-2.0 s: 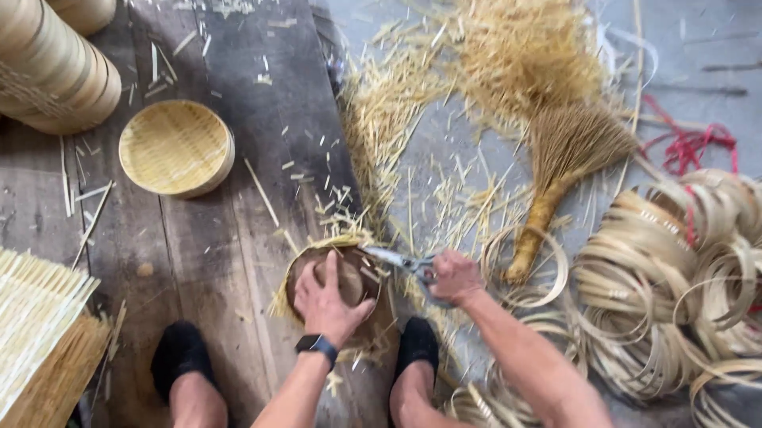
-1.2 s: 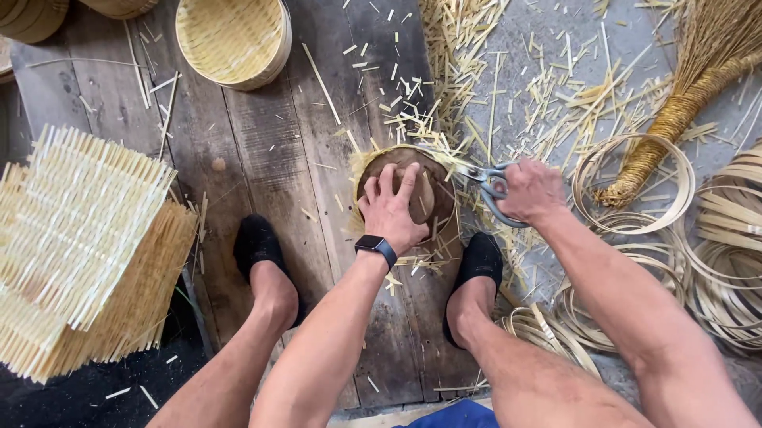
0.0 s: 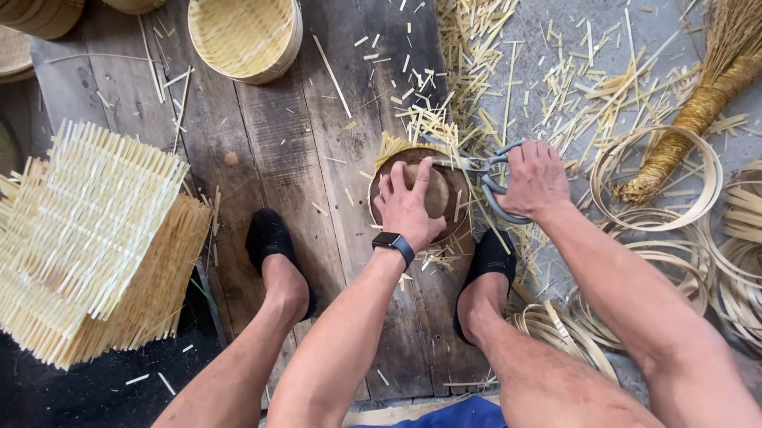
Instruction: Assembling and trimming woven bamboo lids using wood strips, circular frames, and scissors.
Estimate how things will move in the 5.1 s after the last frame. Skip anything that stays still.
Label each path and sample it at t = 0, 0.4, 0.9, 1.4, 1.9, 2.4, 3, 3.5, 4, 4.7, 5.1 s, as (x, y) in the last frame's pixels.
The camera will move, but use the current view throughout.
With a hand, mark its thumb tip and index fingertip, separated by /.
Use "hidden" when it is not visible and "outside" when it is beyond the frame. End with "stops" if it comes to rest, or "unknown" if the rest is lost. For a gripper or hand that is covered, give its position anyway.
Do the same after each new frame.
metal scissors: (481, 165) (485, 164) (482, 164) (503, 166) (541, 147) (531, 140) stops
round wooden mold with knob: (419, 194) (414, 190) (416, 189) (415, 193) (421, 199) (425, 205) (420, 204) (423, 194) (421, 191) (446, 204) (499, 196)
round woven bamboo lid: (419, 194) (413, 191) (412, 194) (412, 200) (423, 201) (432, 198) (427, 204) (428, 202) (423, 201) (400, 211) (369, 190)
left hand: (437, 224)/(428, 158) (440, 213)/(420, 151) (440, 221)/(426, 153) (426, 228)/(436, 163) (449, 221)/(417, 163) (438, 152)/(431, 151) (372, 187)/(366, 187) (374, 195)/(378, 204) (393, 222)/(396, 223) (373, 174)/(380, 176) (322, 205)/(334, 197)
right hand: (491, 180)/(521, 162) (487, 181)/(516, 158) (485, 180)/(515, 157) (507, 185)/(537, 172) (525, 176)/(566, 165) (468, 187)/(469, 181) (466, 210)/(467, 209) (479, 207)/(471, 205) (461, 218)/(458, 222) (453, 239)/(469, 190) (521, 216)/(507, 196)

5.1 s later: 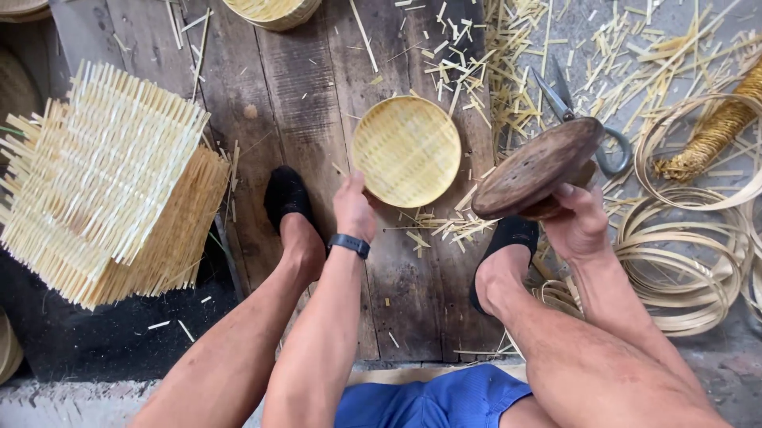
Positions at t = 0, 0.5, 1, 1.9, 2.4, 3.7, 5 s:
round wooden mold with knob: (539, 169) (549, 172) (578, 183) (412, 151) (412, 155) hidden hidden
round woven bamboo lid: (406, 151) (424, 143) outside outside stops
rectangular woven bamboo mat: (126, 160) (126, 160) (126, 160) (126, 160) (97, 112) (408, 163) (413, 164)
left hand: (351, 170)/(363, 164) (375, 193)/(398, 178) (285, 14)/(296, 4) (369, 152)/(357, 135) (112, 135)/(130, 139) (367, 175)/(360, 172) (418, 213)/(412, 214)
right hand: (567, 187)/(552, 166) (565, 190)/(556, 168) (591, 193)/(583, 166) (453, 162)/(445, 148) (489, 177)/(479, 177) (464, 155)/(474, 140) (468, 153)/(480, 140)

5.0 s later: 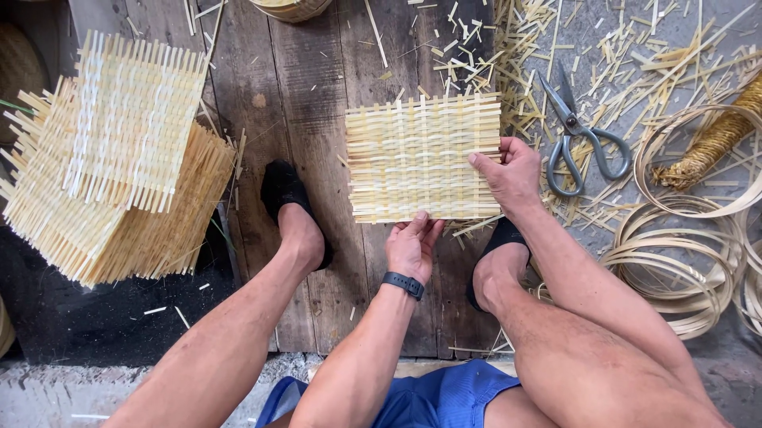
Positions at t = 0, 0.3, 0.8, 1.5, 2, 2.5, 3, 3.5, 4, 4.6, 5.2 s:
rectangular woven bamboo mat: (424, 159) (431, 155) (440, 160) (431, 164) (440, 174) (449, 175) stops
bamboo ring: (700, 162) (700, 162) (700, 162) (700, 162) (700, 162) (752, 153) outside (750, 131) (670, 103) (614, 163) (605, 235)
pair of bamboo rings: (700, 162) (700, 162) (700, 162) (700, 162) (700, 162) (754, 153) outside outside outside outside hidden
left hand: (421, 213)/(415, 215) (422, 212)/(419, 210) (422, 206)/(417, 202) (418, 208)/(417, 206) (420, 211)/(419, 210) (450, 225)/(452, 228) (618, 195)/(597, 164) (654, 127)/(661, 125) (732, 171)/(733, 147) (543, 115)/(559, 106) (523, 158)/(544, 195)
right hand: (472, 156)/(484, 144) (480, 151)/(493, 138) (431, 142)/(435, 97) (418, 148)/(404, 102) (565, 115)/(600, 95) (705, 174)/(707, 177) (729, 184)/(736, 176) outside (741, 197)/(751, 172) (707, 180)/outside (607, 186)/(608, 156)

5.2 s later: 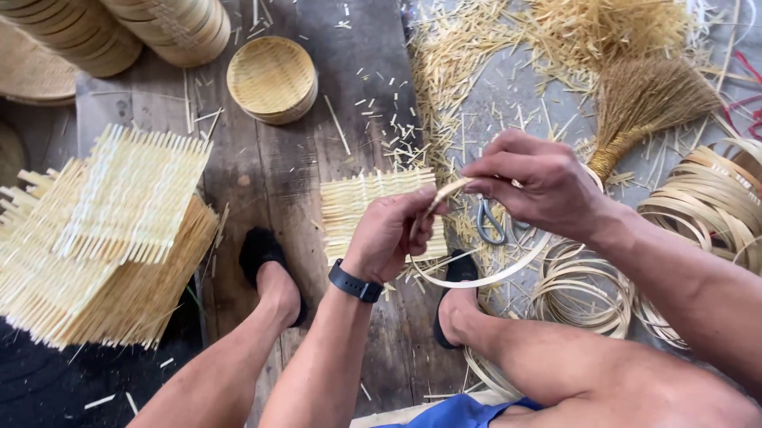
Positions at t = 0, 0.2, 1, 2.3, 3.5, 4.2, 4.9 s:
bamboo ring: (482, 232) (455, 240) (457, 201) (410, 206) (368, 226) (373, 235) (375, 235)
left hand: (425, 189)/(441, 211) (428, 196)/(442, 225) (380, 185)/(394, 202) (354, 154)/(356, 180) (325, 233)/(324, 224) (333, 243)/(326, 239) (344, 229)/(324, 229)
right hand: (469, 191)/(464, 173) (475, 204)/(467, 186) (524, 166)/(511, 149) (461, 132)/(481, 164) (411, 218)/(414, 211) (415, 222)/(421, 218) (420, 217)/(429, 219)

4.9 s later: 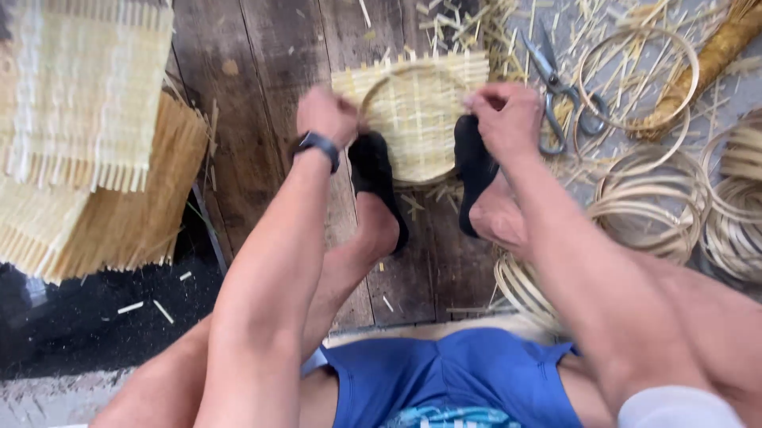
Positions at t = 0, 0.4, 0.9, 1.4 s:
rectangular woven bamboo mat: (412, 117) (421, 94) (385, 27) (399, 54)
left hand: (366, 105)/(341, 103) (403, 58)/(404, 54) (399, 58)/(402, 58) (391, 56)/(391, 69)
right hand: (472, 94)/(482, 97) (412, 171)/(407, 189) (415, 42)/(422, 27) (417, 50)/(414, 57)

